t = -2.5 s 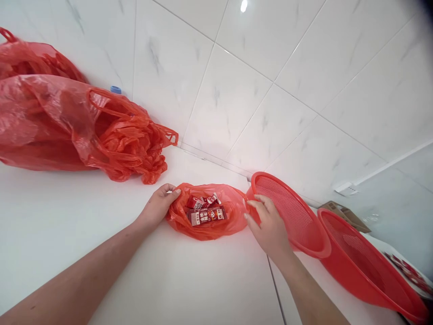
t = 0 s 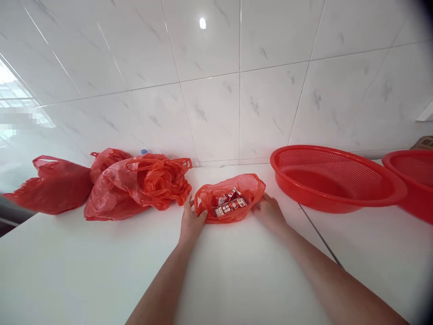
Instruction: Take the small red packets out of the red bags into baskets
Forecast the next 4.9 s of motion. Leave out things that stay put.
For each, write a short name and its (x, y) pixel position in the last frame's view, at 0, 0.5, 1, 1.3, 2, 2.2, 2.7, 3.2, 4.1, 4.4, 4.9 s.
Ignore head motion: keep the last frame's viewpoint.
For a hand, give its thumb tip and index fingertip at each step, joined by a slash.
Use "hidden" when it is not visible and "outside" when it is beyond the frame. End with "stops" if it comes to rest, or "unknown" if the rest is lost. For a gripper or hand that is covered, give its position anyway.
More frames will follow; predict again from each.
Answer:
open red plastic bag: (229, 199) (228, 199) (227, 197) (226, 198) (223, 199) (223, 203) (223, 216) (221, 263) (204, 247) (198, 236) (216, 236)
small dark red packet with white print: (223, 200) (223, 200) (223, 200) (223, 200) (223, 200) (223, 200) (223, 200) (223, 200) (223, 200) (216, 213) (206, 233)
left hand: (206, 210)/(191, 195) (204, 213)/(201, 198) unknown
right hand: (253, 204)/(251, 201) (252, 204)/(250, 201) (252, 204)/(249, 201) (253, 204)/(250, 202) (256, 205)/(258, 193) (255, 213)/(253, 196) (268, 221)/(267, 222) (267, 258)/(263, 232) (261, 255)/(247, 242) (226, 257)/(211, 255) (242, 241)/(235, 219)

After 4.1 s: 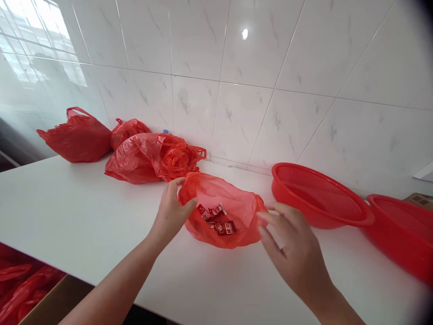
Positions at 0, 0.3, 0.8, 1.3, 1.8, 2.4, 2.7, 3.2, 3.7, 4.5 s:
open red plastic bag: (222, 212) (214, 205) (220, 214) (219, 215) (219, 213) (221, 213) (225, 213) stops
long dark red packet: (223, 228) (223, 228) (223, 228) (222, 220) (220, 224) (221, 223) (222, 225) (225, 229) stops
small red and white packet: (217, 211) (217, 211) (217, 211) (217, 211) (217, 211) (217, 211) (226, 206) (232, 204) (236, 212) (232, 212)
small dark red packet with white print: (204, 213) (207, 213) (210, 213) (213, 218) (213, 209) (212, 211) hidden hidden hidden hidden
left hand: (196, 199)/(190, 182) (210, 216)/(220, 215) (212, 224)/(215, 216) (212, 213)/(210, 217) (208, 206)/(210, 202) (208, 206)/(210, 204) (224, 209)/(225, 210) (228, 209)/(233, 201) (234, 215)/(235, 213) (234, 212)/(232, 209)
right hand: (265, 230)/(258, 217) (229, 231)/(217, 227) (238, 229)/(236, 210) (239, 227)/(239, 219) (245, 231)/(242, 230) (230, 232)/(223, 227) (235, 226)/(228, 219) (246, 216)/(241, 208) (239, 221)/(239, 224) (239, 224)/(247, 230)

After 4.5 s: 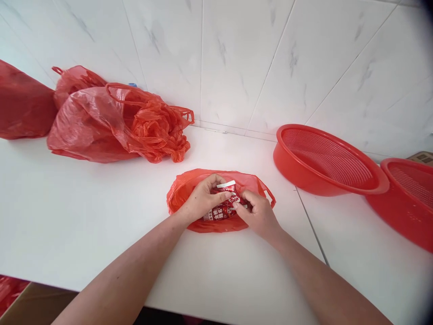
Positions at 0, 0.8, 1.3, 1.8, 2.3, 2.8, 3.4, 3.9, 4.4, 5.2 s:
long dark red packet: (219, 213) (219, 213) (218, 213) (219, 215) (233, 201) (237, 196) stops
small orange-red candy packet: hidden hidden hidden hidden (210, 209) (210, 209) (217, 210) (237, 193) (231, 196) (230, 196)
small dark red packet with white print: hidden hidden (206, 193) (205, 190) (211, 183) (209, 192) (209, 193) hidden hidden hidden
left hand: (232, 193)/(228, 187) (221, 183)/(219, 189) (209, 185)/(211, 186) (203, 196)/(210, 191) (211, 186)/(214, 175) (206, 186)/(213, 184) (205, 186)/(212, 184) (234, 209)/(233, 202) (230, 199)/(228, 201) (226, 194)/(216, 201)
right hand: (237, 204)/(248, 209) (236, 202)/(243, 207) (230, 217)/(228, 217) (231, 218)/(220, 207) (241, 208)/(233, 192) (223, 221)/(217, 218) (219, 209)/(218, 210) (234, 196)/(235, 196) (234, 197)/(234, 203) (237, 194)/(233, 196)

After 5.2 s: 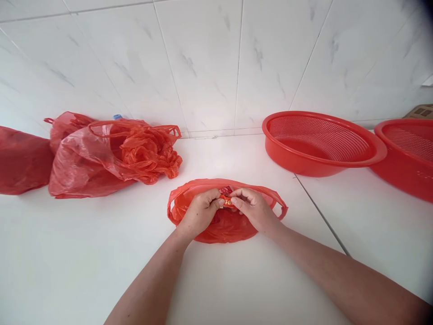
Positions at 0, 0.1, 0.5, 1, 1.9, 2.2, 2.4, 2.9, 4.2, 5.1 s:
small orange-red candy packet: (227, 201) (229, 202) (230, 205) (229, 207) (226, 201) (225, 216) (228, 218) stops
red candy with round white label: (207, 216) (207, 216) (207, 216) (207, 216) (207, 216) (207, 216) (207, 216) (207, 216) (226, 205) (225, 207)
left hand: (223, 200)/(215, 209) (223, 200)/(214, 209) (226, 199)/(219, 211) (225, 198)/(217, 210) (211, 191)/(208, 203) (204, 201)/(198, 207) (206, 209)/(205, 202) (199, 201)/(200, 204) (199, 197)/(202, 196) (227, 203)/(229, 204)
right hand: (233, 198)/(230, 200) (234, 198)/(231, 203) (234, 198)/(232, 205) (235, 195)/(233, 206) (236, 199)/(235, 203) (239, 211)/(240, 217) (239, 209)/(236, 212) (228, 222)/(220, 229) (228, 209)/(224, 201) (229, 204)/(224, 202)

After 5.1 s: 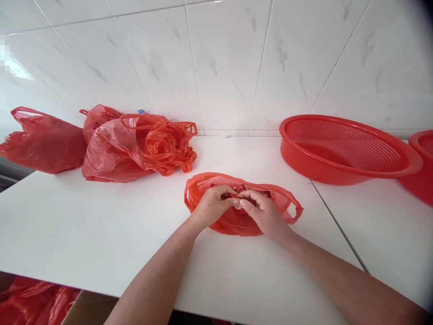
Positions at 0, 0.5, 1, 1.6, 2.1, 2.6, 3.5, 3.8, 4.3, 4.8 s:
long dark red packet: (240, 198) (240, 198) (240, 198) (240, 198) (240, 198) (243, 197) (244, 204) stops
small red and white packet: hidden hidden hidden hidden hidden hidden (237, 190) (237, 190) (239, 192) (246, 190)
red candy with round white label: (237, 203) (240, 199) (239, 203) (239, 196) (226, 209) (225, 214) stops
left hand: (240, 200)/(241, 201) (239, 193)/(237, 185) (242, 202)/(245, 197) (235, 193)/(236, 197) (225, 203)/(225, 205) (217, 196)/(223, 193) (218, 192)/(220, 191) (220, 192)/(224, 187) (232, 201)/(241, 185) (235, 199)/(238, 183)
right hand: (242, 200)/(237, 199) (245, 197)/(242, 195) (245, 196)/(245, 194) (248, 193)/(247, 196) (255, 189)/(253, 191) (250, 202)/(241, 189) (251, 199)/(242, 194) (258, 190)/(251, 179) (247, 194)/(238, 186) (252, 195)/(251, 192)

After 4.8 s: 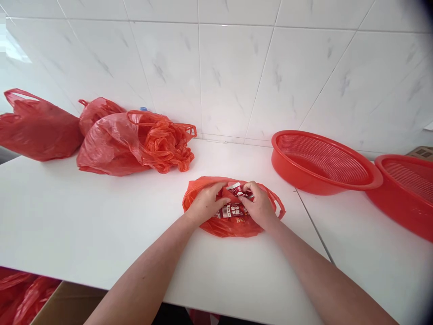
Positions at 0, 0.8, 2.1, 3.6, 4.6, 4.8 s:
small red and white packet: (239, 190) (222, 188) (223, 191) (224, 195) (225, 190) (226, 190)
small orange-red candy packet: (239, 206) (239, 206) (242, 195) (236, 195) stops
left hand: (228, 199)/(231, 184) (220, 189)/(215, 192) (224, 193)/(226, 186) (221, 192)/(232, 189) (228, 193)/(228, 194) (229, 195)/(227, 197)
right hand: (243, 197)/(243, 194) (239, 211)/(243, 215) (244, 199)/(244, 196) (241, 200)/(240, 192) (238, 202)/(236, 193) (239, 202)/(237, 196)

